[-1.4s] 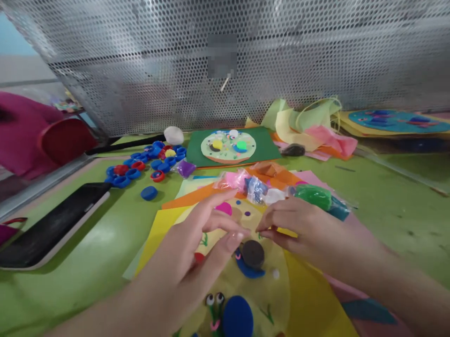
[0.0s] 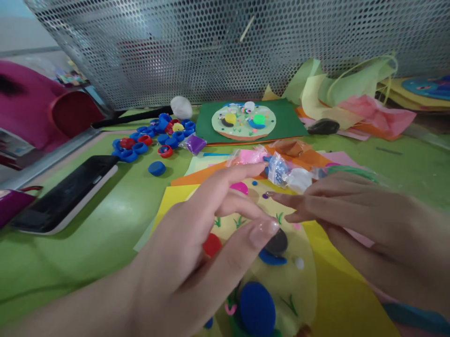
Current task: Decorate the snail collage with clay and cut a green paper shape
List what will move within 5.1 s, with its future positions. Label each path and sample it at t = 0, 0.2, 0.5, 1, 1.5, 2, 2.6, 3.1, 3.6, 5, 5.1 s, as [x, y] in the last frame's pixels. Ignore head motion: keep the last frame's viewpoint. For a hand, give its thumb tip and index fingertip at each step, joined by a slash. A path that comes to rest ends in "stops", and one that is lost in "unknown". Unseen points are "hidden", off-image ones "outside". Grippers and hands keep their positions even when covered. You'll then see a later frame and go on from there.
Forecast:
bag of green clay: [349, 173] [349, 173] [349, 173] [349, 173] [349, 173] [349, 173] [333, 177] [320, 201] [319, 209] [320, 182] [321, 186]
left hand: [274, 215]/[267, 165] [271, 213]/[264, 161] [272, 219]/[266, 164] [272, 224]/[265, 164] [252, 207]/[253, 158] [189, 133]/[191, 112] [206, 160]/[214, 137] [258, 224]/[271, 165] unknown

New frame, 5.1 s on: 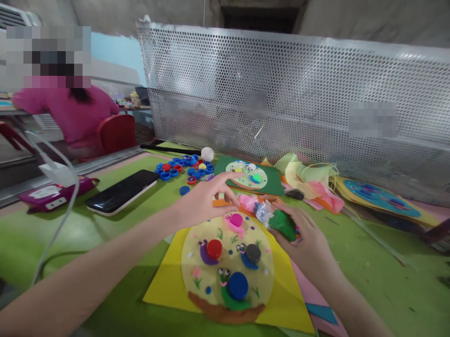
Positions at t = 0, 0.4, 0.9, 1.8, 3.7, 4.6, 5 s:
bag of green clay: [283, 224] [272, 237] [270, 242] [274, 266] [293, 225] [291, 213] [313, 229]
bag of white clay: [274, 221] [274, 221] [274, 221] [274, 221] [274, 221] [253, 223] [249, 223]
bag of dark teal clay: [315, 241] [315, 241] [315, 241] [315, 241] [315, 241] [295, 222] [301, 218]
left hand: [238, 209]/[245, 176] [248, 233]/[258, 199] [252, 242]/[246, 245] [253, 256]/[245, 267] [246, 212]/[241, 214] [250, 206]/[243, 197] [243, 204]/[234, 199]
right hand: [272, 226]/[273, 208] [264, 242]/[258, 220] [270, 247]/[259, 232] [268, 244]/[265, 253] [305, 217]/[307, 213] [292, 213]/[293, 211] [312, 231]/[317, 236]

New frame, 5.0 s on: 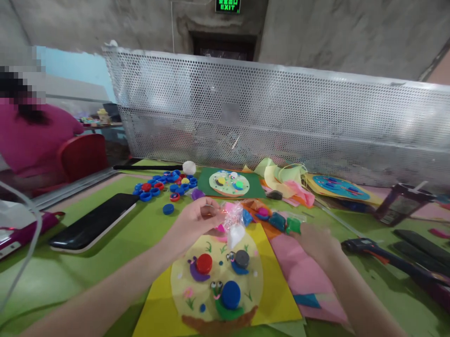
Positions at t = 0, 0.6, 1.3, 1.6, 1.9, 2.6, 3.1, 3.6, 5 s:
bag of white clay: [236, 231] [254, 233] [245, 231] [243, 248] [244, 250] [244, 244] [254, 243] [254, 249] [253, 251]
left hand: [227, 215]/[219, 210] [239, 242]/[239, 231] [241, 243]/[227, 257] [251, 262]/[229, 269] [250, 257]/[230, 265] [239, 242]/[226, 254] [232, 237]/[231, 212] [244, 251]/[212, 193] [242, 249]/[218, 197]
right hand: [293, 228]/[298, 232] [253, 239]/[248, 229] [237, 271]/[245, 266] [235, 277]/[250, 276] [242, 262]/[259, 274] [250, 260]/[253, 237] [253, 253]/[247, 228] [252, 261]/[245, 228] [255, 261]/[243, 227]

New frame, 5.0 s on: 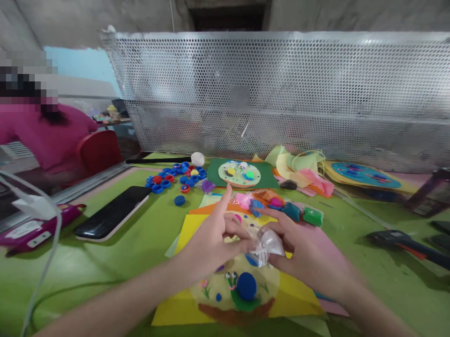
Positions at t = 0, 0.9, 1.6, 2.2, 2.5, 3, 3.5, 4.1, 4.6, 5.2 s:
bag of white clay: [269, 244] [285, 217] [280, 223] stops
small piece of white clay: hidden hidden [255, 241] [256, 234] [246, 230] [219, 232] [194, 234] [197, 235] [193, 234] [197, 236]
left hand: [256, 242]/[228, 188] [226, 208]/[217, 174] [260, 228]/[254, 205] [205, 203]/[210, 196] [202, 216]/[205, 194] [202, 226]/[197, 193] unknown
right hand: [270, 254]/[256, 219] [284, 220]/[287, 212] [256, 241]/[247, 243] [257, 234]/[254, 237] [244, 232]/[243, 231] [205, 232]/[200, 231] [210, 236]/[192, 233] [212, 234]/[197, 227] [204, 238]/[191, 227] [214, 237]/[195, 227]

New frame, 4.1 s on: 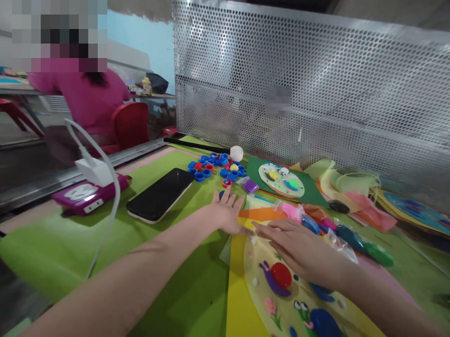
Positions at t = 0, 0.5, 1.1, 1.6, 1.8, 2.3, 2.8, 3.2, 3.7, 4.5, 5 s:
right hand: [275, 244]/[252, 230] [268, 247]/[248, 229] [277, 248]/[252, 229] [276, 245]/[252, 222] [274, 245]/[247, 224] [274, 245]/[252, 224] [285, 253]/[255, 232] [292, 255]/[261, 230] [282, 254]/[249, 228] [288, 254]/[256, 225] [299, 255]/[262, 225]

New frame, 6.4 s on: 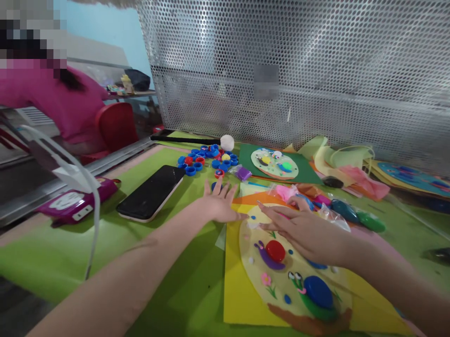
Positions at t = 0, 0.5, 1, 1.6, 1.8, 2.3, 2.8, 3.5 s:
left hand: [249, 215]/[235, 186] [249, 215]/[236, 185] [248, 215]/[235, 185] [249, 215]/[235, 186] [248, 215]/[235, 185] [249, 215]/[235, 186] [249, 215]/[235, 186] [250, 188]/[249, 167]
right hand: [283, 231]/[258, 206] [285, 233]/[257, 210] [289, 230]/[256, 205] [292, 221]/[260, 201] [292, 220]/[262, 204] [288, 221]/[261, 198] [277, 226]/[251, 203] [330, 214]/[330, 204]

